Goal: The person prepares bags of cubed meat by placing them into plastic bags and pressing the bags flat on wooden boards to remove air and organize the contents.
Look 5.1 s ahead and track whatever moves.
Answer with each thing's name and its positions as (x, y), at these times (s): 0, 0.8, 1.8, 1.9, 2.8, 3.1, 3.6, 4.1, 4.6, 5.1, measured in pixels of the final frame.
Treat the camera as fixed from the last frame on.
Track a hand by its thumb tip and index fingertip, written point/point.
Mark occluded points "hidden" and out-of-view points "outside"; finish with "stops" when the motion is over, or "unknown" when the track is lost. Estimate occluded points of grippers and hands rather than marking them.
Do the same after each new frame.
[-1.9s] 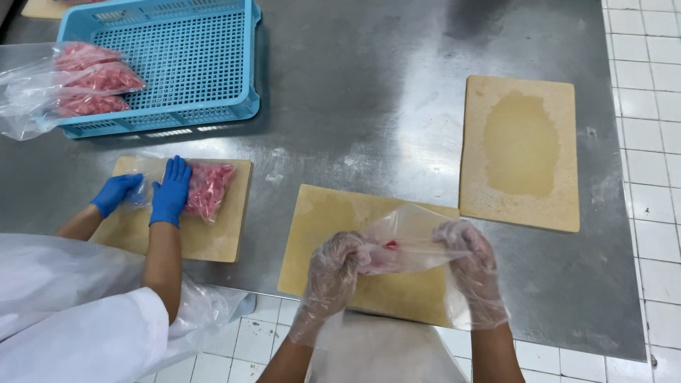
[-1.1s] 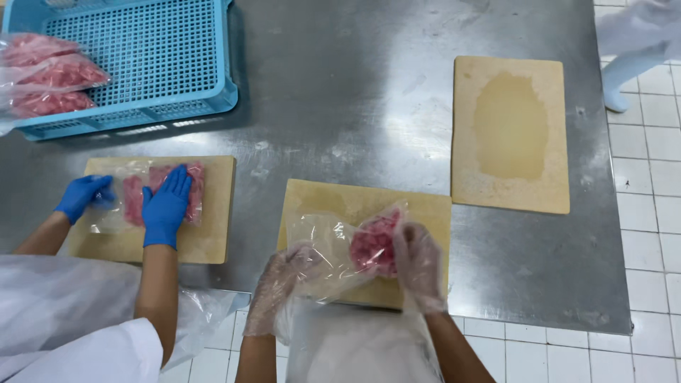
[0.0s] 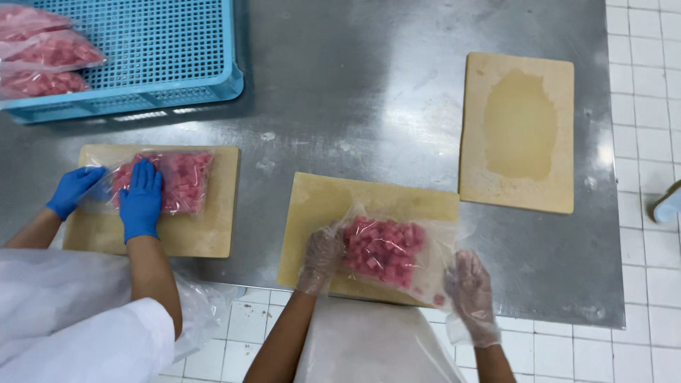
left hand: (340, 226)/(341, 229) (350, 233)/(345, 235) (347, 237)/(338, 246) (345, 239)/(334, 246) (342, 233)/(338, 244) (344, 230)/(344, 237) (344, 230)/(343, 236) (344, 232)/(340, 236) (345, 236)/(335, 249) (341, 231)/(334, 240)
right hand: (467, 255)/(467, 272) (359, 237)/(390, 208) (341, 269)/(373, 239) (350, 272)/(381, 243) (362, 288)/(378, 246) (367, 300)/(364, 262) (362, 295)/(359, 259) (352, 294)/(361, 257) (354, 301)/(370, 258) (377, 269)/(413, 239)

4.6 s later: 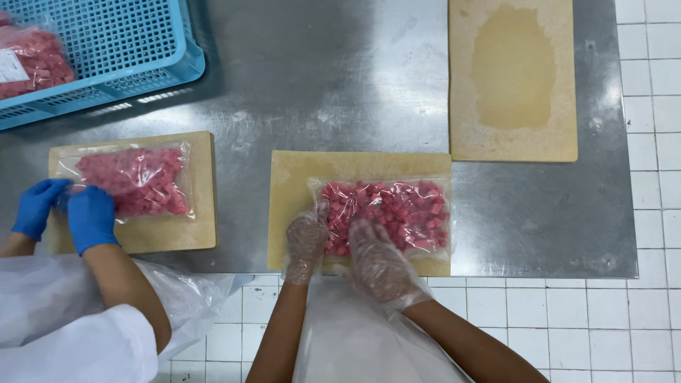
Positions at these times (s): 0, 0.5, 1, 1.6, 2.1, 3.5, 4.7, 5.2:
left hand: (328, 211)/(319, 226) (323, 207)/(318, 216) (325, 203)/(307, 215) (321, 200)/(317, 207) (317, 193)/(311, 196) stops
right hand: (339, 278)/(353, 232) (361, 242)/(398, 206) (340, 227)/(374, 192) (329, 233)/(357, 190) (337, 241)/(360, 201) (385, 216)/(417, 184) (396, 203)/(433, 175) (383, 233)/(415, 204)

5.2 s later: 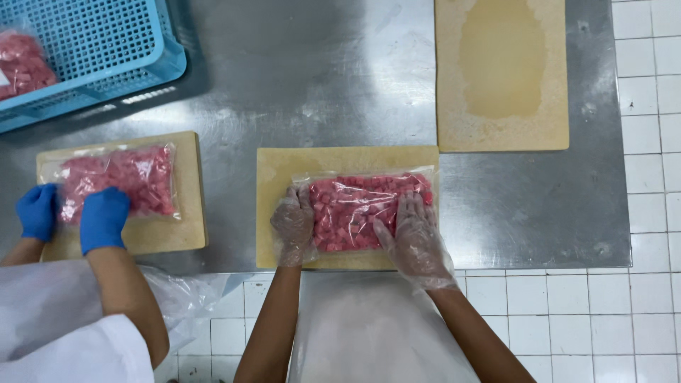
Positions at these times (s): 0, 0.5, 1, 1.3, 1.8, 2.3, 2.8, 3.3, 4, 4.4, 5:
right hand: (369, 228)/(403, 198) (386, 250)/(412, 218) (384, 268)/(391, 230) (382, 272)/(390, 230) (372, 259)/(401, 227) (414, 248)/(412, 232) (397, 264)/(406, 236) (417, 251)/(414, 241) (409, 261)/(421, 226) (393, 261)/(413, 223) (375, 241)/(417, 206)

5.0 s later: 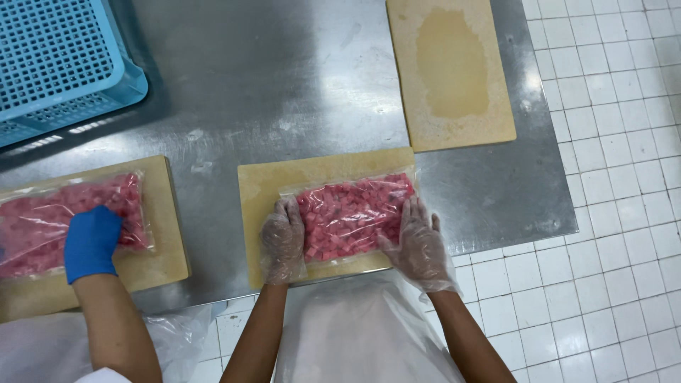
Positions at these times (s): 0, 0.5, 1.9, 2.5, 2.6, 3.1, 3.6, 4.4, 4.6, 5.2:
right hand: (374, 239)/(407, 201) (374, 252)/(405, 200) (397, 217)/(407, 213) (402, 188)/(412, 190) (401, 188)/(410, 189) (414, 180)/(420, 182) (399, 185)/(406, 176) (358, 238)/(368, 210) (352, 244)/(366, 211) (299, 273)/(312, 227)

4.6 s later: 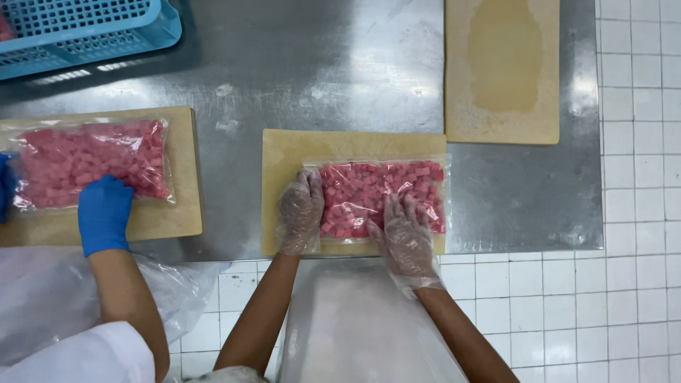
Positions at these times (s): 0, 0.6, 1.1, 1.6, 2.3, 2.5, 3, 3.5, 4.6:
left hand: (314, 175)/(310, 180) (316, 173)/(310, 176) (316, 167)/(310, 171) (316, 167)/(311, 170) (313, 168)/(310, 169) (312, 170)/(310, 171) (313, 172)/(312, 174) (314, 166)/(309, 169) (320, 190)/(312, 193)
right hand: (369, 226)/(388, 194) (312, 246)/(330, 202) (317, 240)/(324, 192) (310, 231)/(328, 182) (321, 233)/(321, 179) (311, 231)/(326, 175) (323, 261)/(334, 204) (327, 246)/(333, 199) (337, 271)/(332, 225)

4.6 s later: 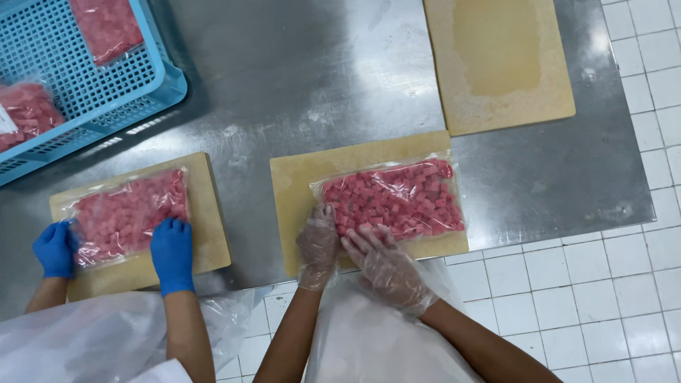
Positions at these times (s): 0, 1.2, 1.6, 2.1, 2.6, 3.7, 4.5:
left hand: (330, 208)/(324, 211) (324, 206)/(321, 209) (324, 205)/(323, 207) (322, 201)/(319, 204) (322, 200)/(317, 204) (320, 187)/(318, 195) (330, 218)/(327, 192)
right hand: (356, 285)/(343, 240) (359, 256)/(357, 239) (354, 272)/(348, 230) (351, 276)/(335, 222) (335, 274)/(341, 220) (348, 211)/(366, 177) (378, 256)/(391, 214)

